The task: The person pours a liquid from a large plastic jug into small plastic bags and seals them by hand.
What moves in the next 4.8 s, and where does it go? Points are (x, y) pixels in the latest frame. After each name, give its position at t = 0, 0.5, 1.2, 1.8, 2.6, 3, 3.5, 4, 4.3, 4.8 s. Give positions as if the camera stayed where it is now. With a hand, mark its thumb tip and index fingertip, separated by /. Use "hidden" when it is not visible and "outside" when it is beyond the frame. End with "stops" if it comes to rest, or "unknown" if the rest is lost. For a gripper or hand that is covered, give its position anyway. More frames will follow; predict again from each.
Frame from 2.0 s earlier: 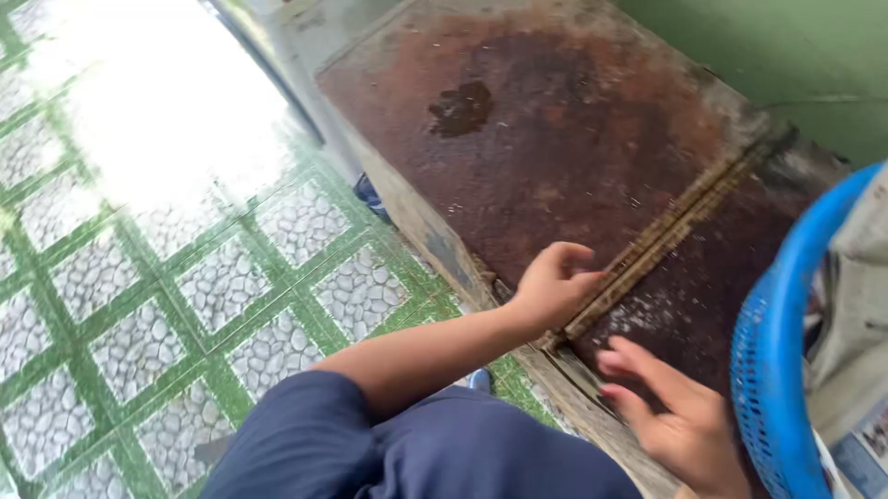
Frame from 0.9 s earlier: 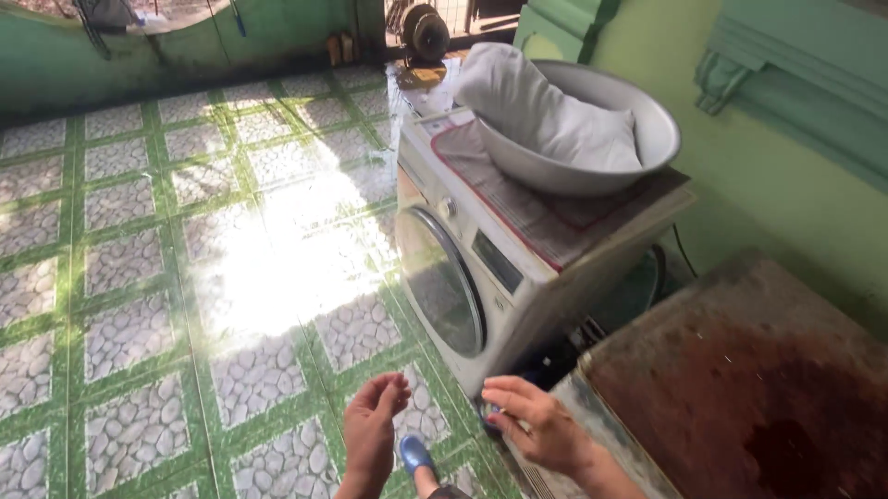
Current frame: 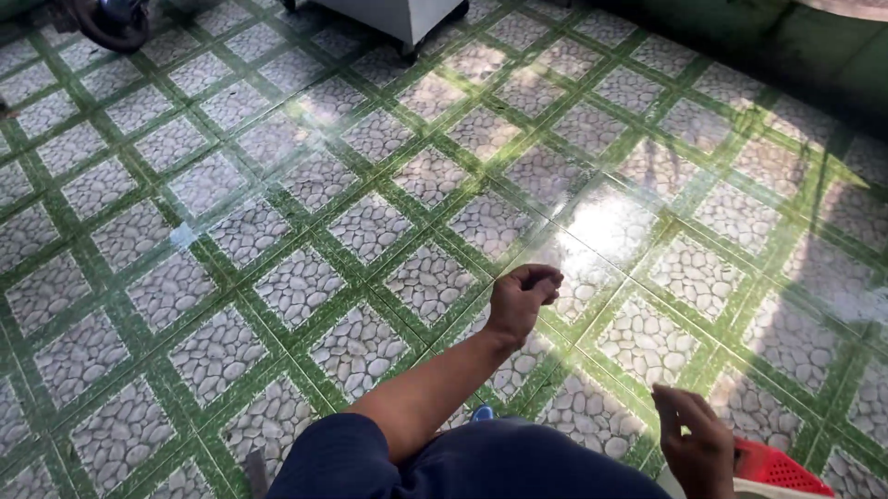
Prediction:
yellow-green plastic bag: hidden hidden hidden hidden hidden hidden outside outside (354, 2) outside
left hand: (557, 282)/(557, 276) (418, 149)/(422, 150) (255, 33)/(257, 36) outside outside (254, 14)/(259, 19) (285, 20)/(290, 22) (280, 32)/(285, 34) (278, 37)/(282, 40) (220, 13)/(214, 19)
right hand: (660, 404)/(660, 392) (508, 204)/(500, 195) (319, 25)/(313, 26) outside outside (285, 9)/(284, 11) outside outside outside outside

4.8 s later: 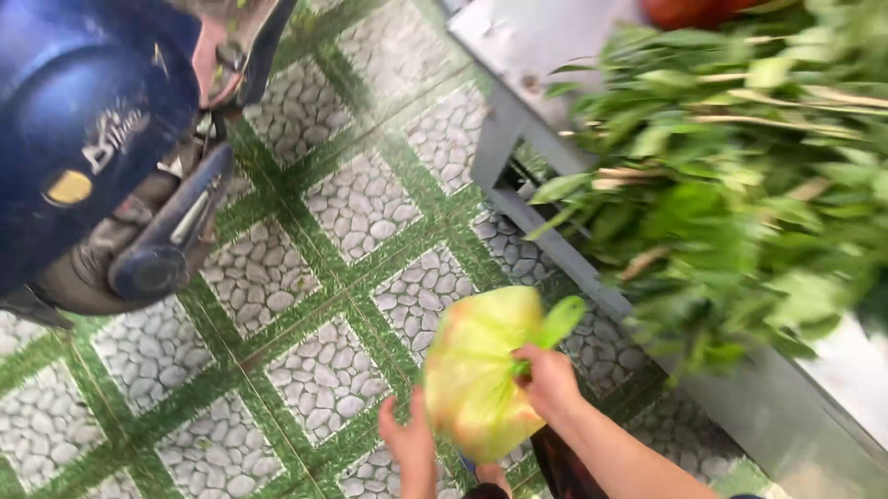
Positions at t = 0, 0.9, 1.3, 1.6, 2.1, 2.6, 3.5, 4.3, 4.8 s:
yellow-green plastic bag: (486, 371) (836, 124) (811, 117) (856, 112) outside (870, 110) outside outside outside
left hand: (422, 392)/(403, 392) (842, 119)/(857, 76) (817, 131)/(836, 118) (885, 142)/(865, 140) outside outside outside outside outside
right hand: (526, 346)/(529, 338) (852, 139)/(845, 126) (832, 164)/(834, 133) (828, 156)/(864, 137) outside outside outside outside (850, 41)/(874, 30)

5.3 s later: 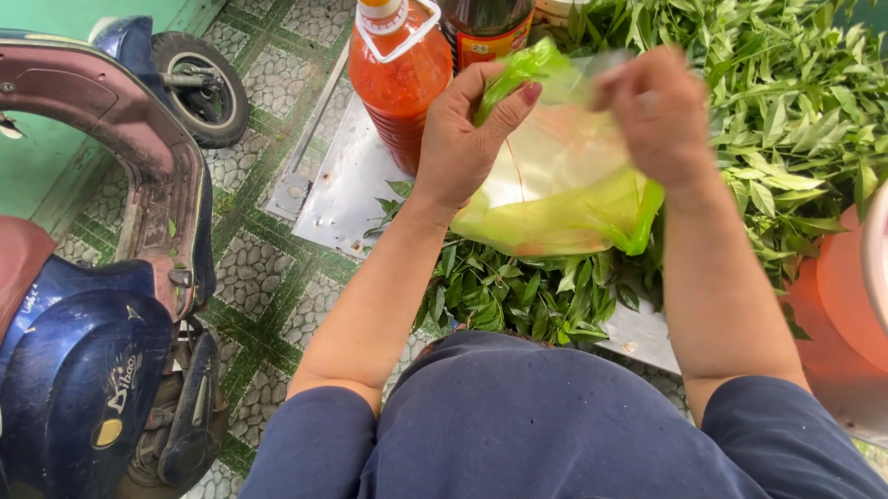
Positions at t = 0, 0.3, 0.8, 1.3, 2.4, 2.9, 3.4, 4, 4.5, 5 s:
small clear plastic bag: (590, 104) (711, 247) (688, 181) (661, 235) (592, 228) (608, 302) (574, 198) (575, 207) (557, 236) (537, 231)
left hand: (529, 95)/(525, 87) (561, 115)/(564, 107) (591, 184)/(604, 147) (600, 125)/(589, 117) (573, 94)/(568, 131) (511, 116)/(499, 115) (535, 155)/(532, 160) (522, 163)/(514, 159) (516, 159)/(508, 154) (477, 176)/(473, 167)
right hand: (635, 83)/(632, 95) (683, 175)/(674, 138) (677, 94)/(673, 80) (615, 155)/(616, 104) (569, 164)/(572, 140) (591, 255)/(573, 244) (541, 127)/(530, 121) (543, 145)/(545, 110) (532, 177)/(534, 158) (535, 159)/(544, 149)

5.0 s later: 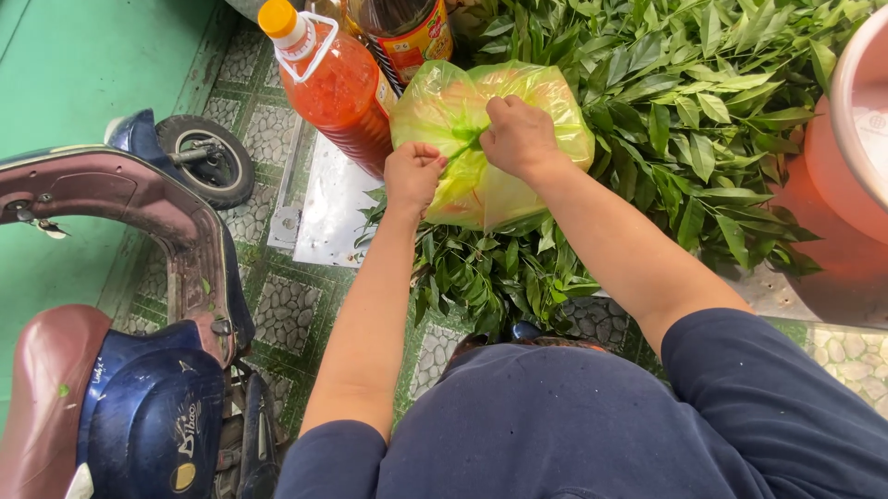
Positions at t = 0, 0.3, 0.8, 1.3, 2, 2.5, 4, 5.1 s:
yellow-green plastic bag: (488, 146) (473, 138) (469, 122) (472, 127) hidden hidden hidden hidden
small clear plastic bag: (508, 198) (541, 198) (531, 244) (703, 337) outside outside hidden hidden
left hand: (440, 161)/(435, 154) (462, 177)/(397, 141) (454, 136)/(424, 101) (731, 336)/(740, 264) outside outside unknown
right hand: (486, 130)/(493, 118) (525, 139)/(546, 91) (527, 186)/(554, 148) (790, 281)/(798, 268) outside outside unknown

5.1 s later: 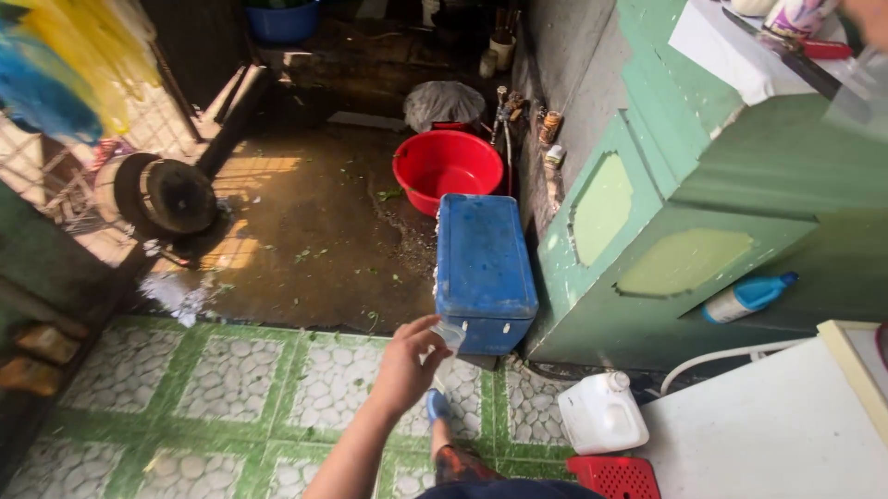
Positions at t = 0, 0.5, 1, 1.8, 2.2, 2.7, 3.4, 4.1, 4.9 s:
small clear plastic bag: (860, 104) hidden hidden (520, 239) (510, 179) (503, 198) (494, 221) (450, 214) (460, 236)
small clear plastic bag: (447, 338) (406, 237) (421, 176) (395, 213) (382, 203) (426, 194) (424, 176) (398, 118) (394, 150)
small white labeled bottle: (796, 18) hidden hidden (450, 213) (434, 187) (493, 181) (497, 175) (490, 163) (479, 182)
red bottle cap: hidden hidden hidden (471, 201) (503, 142) hidden hidden hidden hidden
left hand: (448, 355)/(442, 351) (405, 220)/(399, 217) (449, 159)/(451, 137) (437, 224)/(460, 222) (407, 221)/(438, 228) (480, 193)/(501, 152) (482, 164)/(500, 128) (474, 141)/(497, 125) (462, 176)/(489, 157)

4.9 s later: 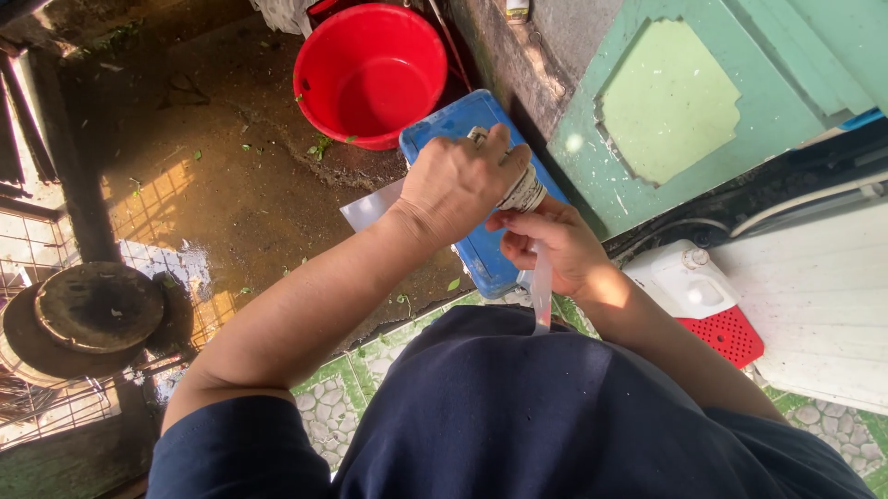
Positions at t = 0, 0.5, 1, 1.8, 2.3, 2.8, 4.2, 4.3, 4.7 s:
small clear plastic bag: (540, 288) (512, 292) (505, 288) (507, 287) (520, 292) (518, 296) (525, 264) (530, 271) (534, 278)
small clear plastic bag: (372, 208) (363, 212) (362, 219) (376, 227) (374, 236) (351, 223) (361, 212) (359, 220) (362, 232)
small white labeled bottle: (511, 177) (502, 179) (498, 189) (495, 185) (484, 188) (487, 192) (489, 169) (491, 169) (480, 170)
left hand: (490, 192)/(519, 145) (481, 176)/(506, 144) (472, 204)/(501, 158) (471, 190)/(504, 149) (457, 206)/(492, 153) (469, 190)/(493, 157) (478, 184)/(499, 152) (473, 180)/(500, 145) (460, 175)/(486, 136)
right hand: (514, 216)/(504, 206) (495, 226)/(494, 207) (484, 227)/(478, 221) (501, 220)/(497, 207) (500, 226)/(497, 193) (493, 231)/(484, 226) (520, 207)/(500, 193) (523, 216)/(502, 184) (530, 216)/(510, 180)

